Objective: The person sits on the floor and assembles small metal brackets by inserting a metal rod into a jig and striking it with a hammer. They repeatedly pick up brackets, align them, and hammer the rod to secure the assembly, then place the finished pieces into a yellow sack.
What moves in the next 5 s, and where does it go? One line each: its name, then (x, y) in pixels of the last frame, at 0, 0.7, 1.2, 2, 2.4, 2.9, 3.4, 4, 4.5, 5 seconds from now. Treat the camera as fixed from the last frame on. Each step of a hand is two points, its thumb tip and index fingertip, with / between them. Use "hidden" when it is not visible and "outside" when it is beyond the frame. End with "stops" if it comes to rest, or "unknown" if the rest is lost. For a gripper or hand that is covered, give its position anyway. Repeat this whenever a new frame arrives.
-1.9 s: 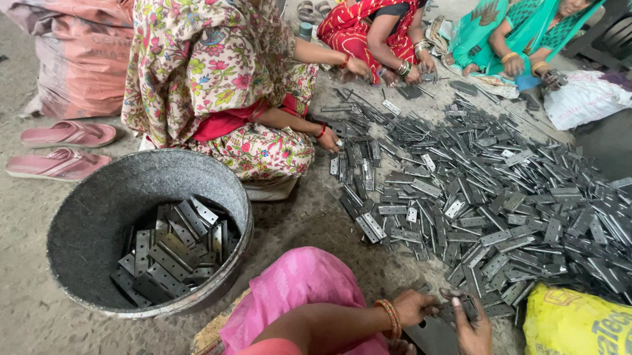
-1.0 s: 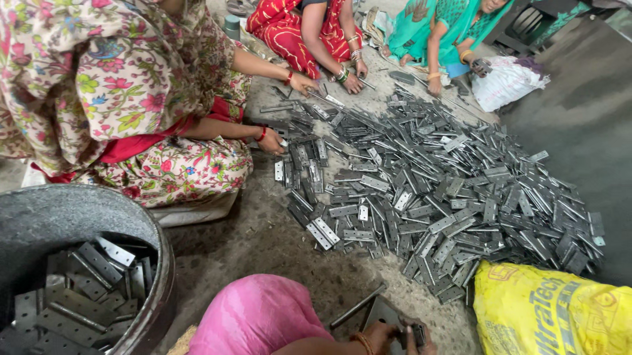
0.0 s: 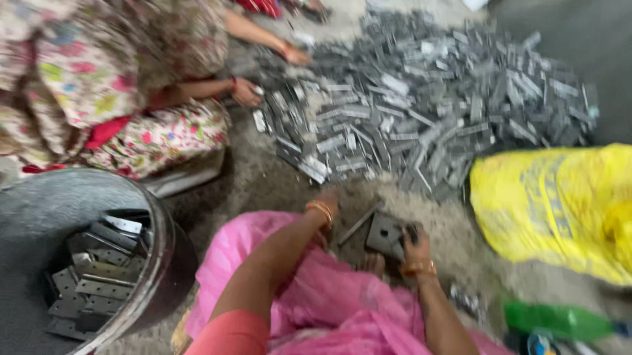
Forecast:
metal striking rod: (359, 224) (379, 217) (371, 212) (417, 234) (404, 243) (408, 252) (404, 237) (358, 221) (361, 223) (348, 229)
bunch of metal hinge brackets: (411, 233) (408, 244) (401, 245) (392, 246) (387, 253) (393, 259) (392, 255) (400, 273) (424, 267) (423, 285)
left hand: (334, 214)/(334, 202) (352, 238)/(353, 231) (350, 220)/(340, 221) (369, 244)/(368, 237) (363, 253)/(364, 245) (367, 262)/(366, 254) (365, 254)/(367, 245) (344, 230)/(339, 224) (353, 238)/(349, 232) (406, 297)/(408, 277)
right hand: (399, 221)/(401, 219) (397, 233)/(395, 228) (392, 236)/(390, 230) (383, 237)/(384, 230) (379, 243)/(381, 235) (382, 246)/(383, 233) (383, 243)/(384, 234) (413, 256)/(406, 255) (432, 256)/(424, 256) (425, 274)/(421, 275)

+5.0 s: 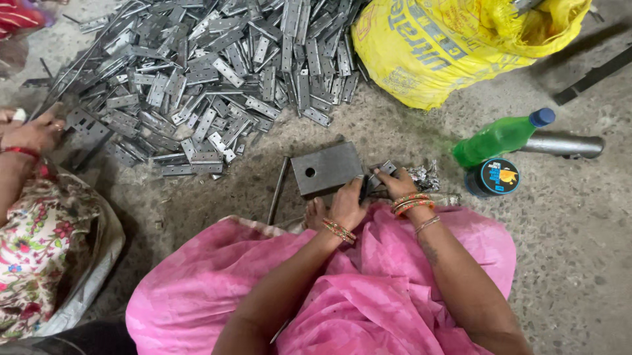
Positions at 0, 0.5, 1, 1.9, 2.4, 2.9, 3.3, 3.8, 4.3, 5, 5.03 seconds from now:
bunch of metal hinge brackets: (378, 178) (358, 174) (352, 174) (388, 161) (381, 172) (374, 180) (370, 175) (367, 166) (365, 161) (373, 156) (373, 156)
single metal hinge bracket: hidden hidden hidden hidden hidden hidden hidden (343, 130) (329, 110) (351, 158) (352, 158)
left hand: (370, 200)/(361, 182) (359, 193)/(357, 181) (351, 183)/(355, 181) (364, 160)/(367, 167) (348, 118)/(350, 114) (357, 97)/(358, 91) (341, 131)/(353, 124) (337, 128)/(341, 120) (334, 122)/(328, 120) (350, 166)/(348, 154) (350, 166)/(348, 154)
right hand: (373, 168)/(374, 169) (360, 158)/(353, 160) (366, 158)/(366, 158) (388, 151)/(384, 151) (380, 161)/(379, 163) (370, 170)/(371, 176) (369, 166)/(369, 171) (367, 157)/(368, 159) (364, 152)/(368, 152) (359, 150)/(376, 153) (359, 149)/(377, 152)

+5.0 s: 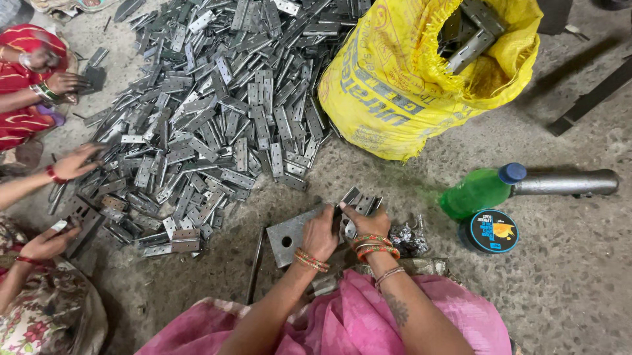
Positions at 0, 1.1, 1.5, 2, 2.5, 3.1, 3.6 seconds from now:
bunch of metal hinge brackets: (360, 210) (364, 212) (358, 212) (340, 213) (359, 206) (386, 199) (390, 206)
single metal hinge bracket: (337, 215) (342, 219) (338, 220) (311, 221) (330, 213) (341, 202) (295, 202)
left hand: (336, 223)/(332, 212) (338, 225)/(338, 215) (328, 229)/(331, 221) (321, 218)/(325, 215) (339, 211)/(340, 209) (354, 206)/(343, 202) (307, 197)/(299, 195)
right hand: (343, 205)/(365, 204) (356, 211)/(365, 205) (351, 213)/(362, 206) (340, 213)/(347, 205) (361, 195)/(354, 197) (379, 191)/(386, 187) (386, 196)/(390, 195)

